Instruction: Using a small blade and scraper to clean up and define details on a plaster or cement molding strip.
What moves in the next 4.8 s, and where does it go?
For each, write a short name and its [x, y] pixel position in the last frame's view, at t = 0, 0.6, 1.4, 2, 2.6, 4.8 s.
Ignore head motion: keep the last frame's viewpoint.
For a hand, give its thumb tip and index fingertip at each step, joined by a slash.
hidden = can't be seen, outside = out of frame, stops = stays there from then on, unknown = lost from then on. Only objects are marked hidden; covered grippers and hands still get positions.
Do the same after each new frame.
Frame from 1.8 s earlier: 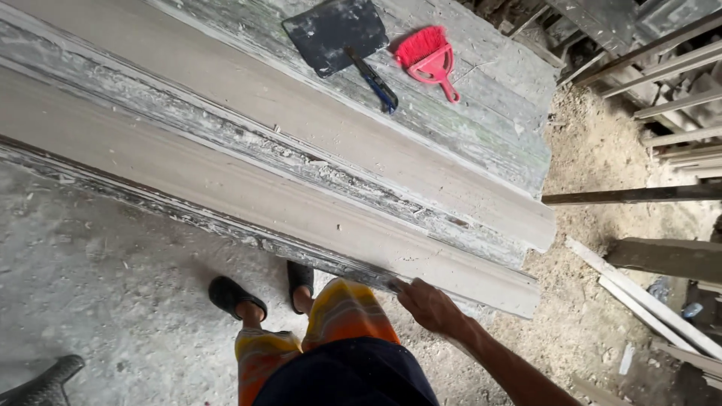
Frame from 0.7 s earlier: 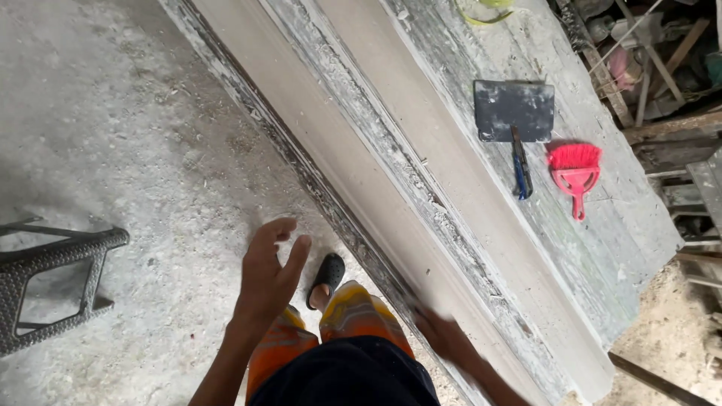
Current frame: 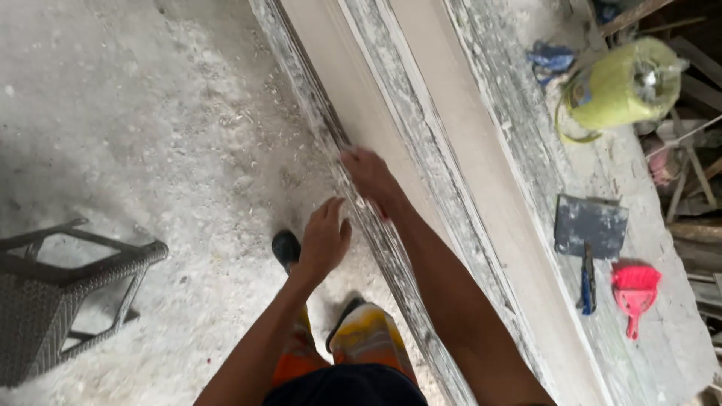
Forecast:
red-handled utility knife: [372, 197] [332, 138] [328, 65] [366, 92] outside hidden
left hand: [347, 224]/[342, 202] [306, 168]/[297, 145] [278, 60]/[268, 36] outside outside [435, 328]/[466, 317]
right hand: [350, 174]/[347, 174] [304, 107]/[314, 121] [289, 26]/[299, 33] [357, 90]/[359, 79] outside unknown

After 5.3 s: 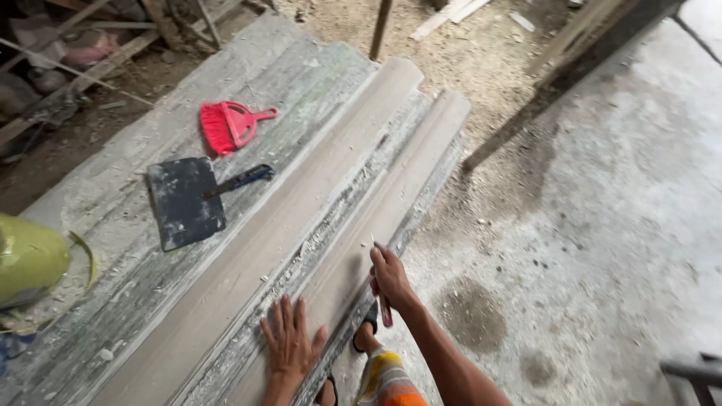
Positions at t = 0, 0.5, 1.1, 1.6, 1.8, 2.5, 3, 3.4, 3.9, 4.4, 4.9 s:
red-handled utility knife: [381, 291] [348, 249] [374, 210] [400, 186] [421, 200] [451, 164] [453, 156] [452, 157] [443, 163] [428, 192] [406, 229]
left hand: [320, 325]/[295, 298] [323, 336]/[302, 306] [323, 336]/[299, 304] [326, 338]/[300, 307] [326, 337]/[299, 310] [332, 340]/[302, 362] [313, 342]/[291, 381] [314, 342]/[292, 379] [312, 347]/[293, 382] stops
right hand: [376, 253]/[374, 249] [357, 207]/[359, 213] [374, 186]/[369, 199] [390, 179]/[392, 189] [401, 181]/[399, 185] [442, 169]/[426, 165] [451, 165]/[444, 159] [451, 166]/[441, 164] [435, 182]/[430, 185] [423, 208]/[411, 213] [407, 234]/[400, 236]

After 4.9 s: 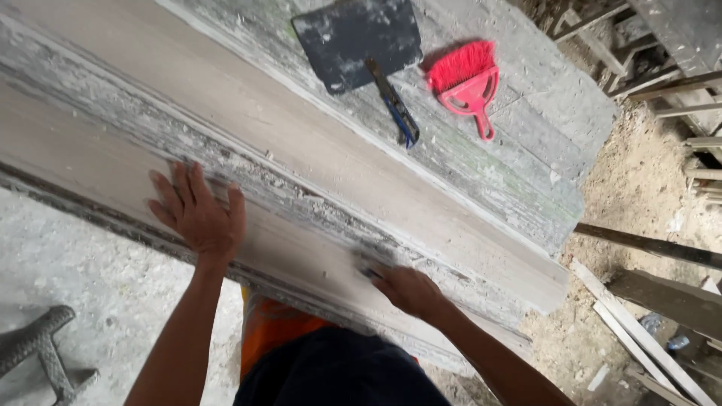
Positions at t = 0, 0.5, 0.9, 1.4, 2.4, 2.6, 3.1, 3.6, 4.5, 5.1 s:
red-handled utility knife: [389, 283] [364, 266] [350, 264] [399, 290] [307, 217] [450, 292] [465, 305] [292, 225] [247, 180] [86, 105]
left hand: [231, 186]/[193, 167] [228, 186]/[192, 169] [220, 191]/[185, 172] [205, 194]/[177, 177] [203, 202]/[172, 189] [203, 198]/[173, 185] [206, 193]/[181, 179] [191, 190]/[162, 180] [87, 134]/[48, 129] [54, 127]/[22, 120]
right hand: [383, 286]/[380, 276] [350, 271]/[348, 260] [330, 260]/[332, 253] [368, 280]/[364, 264] [297, 215]/[308, 219] [438, 290]/[439, 286] [456, 298]/[455, 292] [263, 196]/[276, 212] [211, 186]/[226, 180] outside/[50, 82]

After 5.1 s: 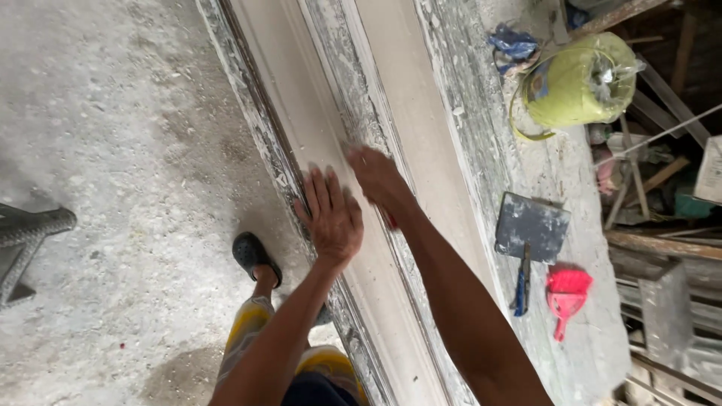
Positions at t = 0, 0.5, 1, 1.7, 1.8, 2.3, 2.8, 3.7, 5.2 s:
red-handled utility knife: [379, 201] [366, 203] [421, 305] [427, 305] [424, 295] [337, 66] [365, 172] [355, 132] [403, 217]
left hand: [347, 195]/[324, 168] [314, 132]/[281, 105] [315, 118]/[285, 90] [314, 120]/[285, 94] [313, 122]/[285, 96] [312, 115]/[283, 94] [276, 46]/[241, 22] [282, 50]/[250, 24] outside
right hand: [352, 158]/[356, 159] [345, 165]/[349, 170] [414, 289]/[414, 301] [419, 286]/[420, 278] [414, 284]/[416, 271] [324, 56]/[327, 70] [340, 147]/[348, 146] [346, 94]/[343, 118] [388, 203]/[391, 198]

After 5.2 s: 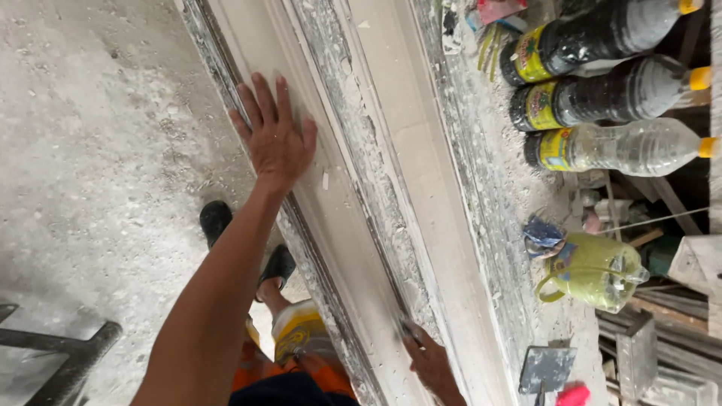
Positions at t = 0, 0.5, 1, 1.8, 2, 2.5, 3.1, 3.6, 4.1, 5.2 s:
red-handled utility knife: [420, 347] [356, 176] [383, 242] [428, 344] [424, 333] [377, 191] [421, 323] [363, 150] [440, 334] [388, 115]
left hand: [307, 117]/[275, 80] [323, 164]/[300, 134] [327, 174]/[305, 141] [330, 172]/[307, 139] [332, 172]/[310, 138] [334, 168]/[312, 135] [338, 158]/[317, 123] [335, 157]/[315, 125] [342, 152]/[320, 116] outside
right hand: [408, 334]/[407, 319] [334, 138]/[333, 146] [363, 220]/[365, 208] [421, 325]/[417, 341] [415, 304]/[418, 313] [360, 152]/[358, 177] [414, 303]/[419, 310] [353, 114]/[355, 138] [419, 330]/[421, 319] [363, 69]/[365, 88]

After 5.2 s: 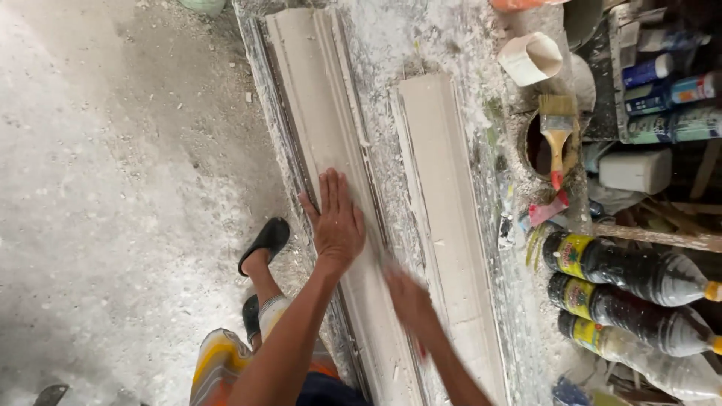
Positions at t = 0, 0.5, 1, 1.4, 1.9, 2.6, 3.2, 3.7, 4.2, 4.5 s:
red-handled utility knife: [408, 314] [369, 146] [374, 274] outside [364, 38] [363, 98] [386, 337] [373, 123] [379, 228] [355, 46]
left hand: [356, 207]/[338, 176] [351, 193]/[336, 163] outside outside outside [338, 28]/outside [326, 22]/outside [350, 20]/outside [322, 28]/outside outside
right hand: [390, 274]/[389, 271] [354, 106]/[353, 121] [368, 262]/[375, 244] outside [353, 7]/[356, 24] [360, 47]/[362, 60] [389, 316]/[386, 319] [381, 100]/[388, 106] [381, 208]/[388, 203] [356, 16]/[364, 29]

